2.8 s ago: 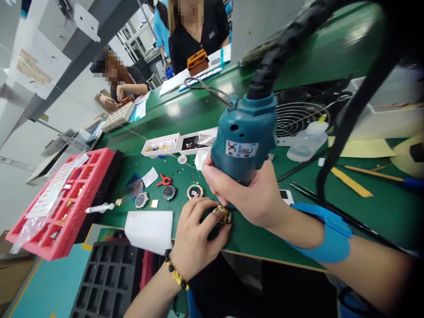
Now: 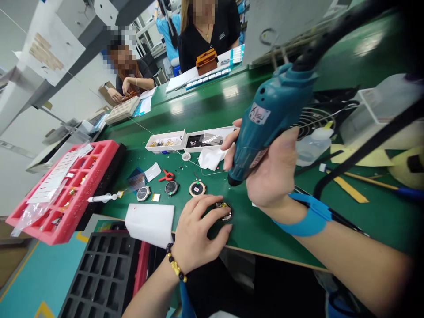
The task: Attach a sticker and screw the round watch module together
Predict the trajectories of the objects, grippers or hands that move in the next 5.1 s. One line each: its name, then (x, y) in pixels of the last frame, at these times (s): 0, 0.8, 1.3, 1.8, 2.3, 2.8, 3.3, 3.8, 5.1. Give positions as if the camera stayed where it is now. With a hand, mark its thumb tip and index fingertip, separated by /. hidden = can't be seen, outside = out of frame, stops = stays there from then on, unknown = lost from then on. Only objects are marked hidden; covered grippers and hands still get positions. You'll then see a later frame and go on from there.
teal electric screwdriver: (264, 125) (278, 118) (261, 133) (260, 134) (258, 137) (282, 118) (267, 128) (261, 128) (238, 143)
round watch module with yellow tape: (223, 211) (225, 211) (225, 212) (225, 212) (223, 212) (226, 214) (225, 214) (234, 224) (234, 224)
left hand: (227, 224)/(232, 212) (220, 207)/(223, 207) (223, 210)/(223, 212) (222, 209)/(222, 212) (223, 212)/(218, 207) (228, 230)/(228, 209) (228, 235)/(233, 218) (236, 248)/(242, 231) (235, 245)/(244, 231)
right hand: (291, 124)/(234, 127) (334, 82)/(258, 113) (320, 94)/(236, 124) (302, 117)/(228, 133) (295, 118)/(227, 139) (353, 78)/(241, 116) (302, 103)/(231, 126) (291, 105)/(224, 131) (257, 124)/(209, 147)

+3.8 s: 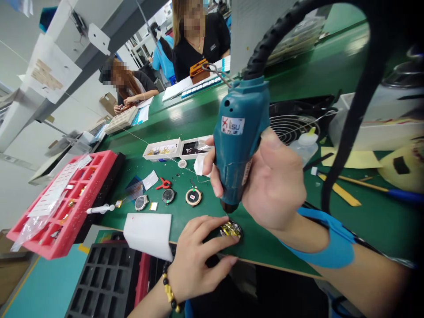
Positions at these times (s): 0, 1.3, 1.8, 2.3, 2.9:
teal electric screwdriver: (239, 141) (221, 155) (220, 155) (230, 145) (241, 139)
left hand: (233, 257)/(238, 239) (232, 254)/(241, 239) (233, 255)/(240, 239) (225, 229)/(222, 223) (225, 224)/(224, 222)
right hand: (263, 121)/(208, 144) (235, 138)/(196, 158) (232, 137)/(195, 159) (248, 122)/(206, 149) (265, 119)/(215, 143)

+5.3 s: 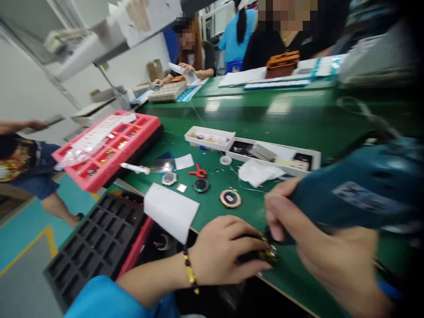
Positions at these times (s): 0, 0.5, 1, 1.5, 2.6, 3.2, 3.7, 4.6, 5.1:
teal electric screwdriver: (351, 196) (353, 192) (353, 188) (370, 181) (394, 166) outside outside outside outside
round watch module with yellow tape: (267, 254) (270, 255) (270, 255) (268, 253) (266, 252) (272, 252) (276, 254) (272, 249) (273, 248)
left hand: (280, 272)/(275, 250) (275, 269)/(274, 254) (276, 271)/(273, 252) (276, 272)/(273, 253) (272, 272)/(262, 221) (274, 267)/(259, 213) (275, 267)/(263, 230) (260, 251)/(263, 241) (258, 249)/(262, 243)
right hand: (263, 194)/(278, 198) (262, 191)/(270, 199) (401, 204)/(280, 190) (267, 186)/(276, 204) (295, 175)/(300, 184) (323, 167)/(329, 183) (341, 159)/(335, 181) (336, 164)/(333, 189) (327, 165)/(329, 192)

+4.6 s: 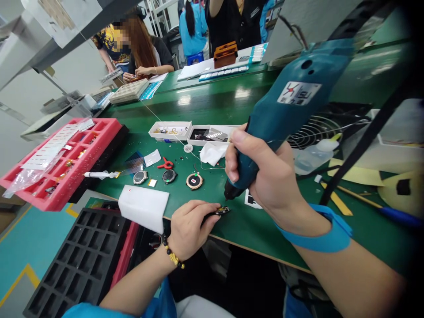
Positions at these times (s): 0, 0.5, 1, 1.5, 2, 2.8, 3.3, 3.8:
round watch module with yellow tape: (221, 211) (222, 211) (223, 212) (221, 210) (224, 213) (229, 220) (230, 227) (230, 227)
left hand: (219, 217)/(220, 208) (218, 216)/(220, 211) (219, 217)/(221, 212) (219, 216)/(220, 211) (221, 217)/(221, 210) (236, 235)/(222, 207) (220, 220)/(221, 207) (216, 219)/(217, 206)

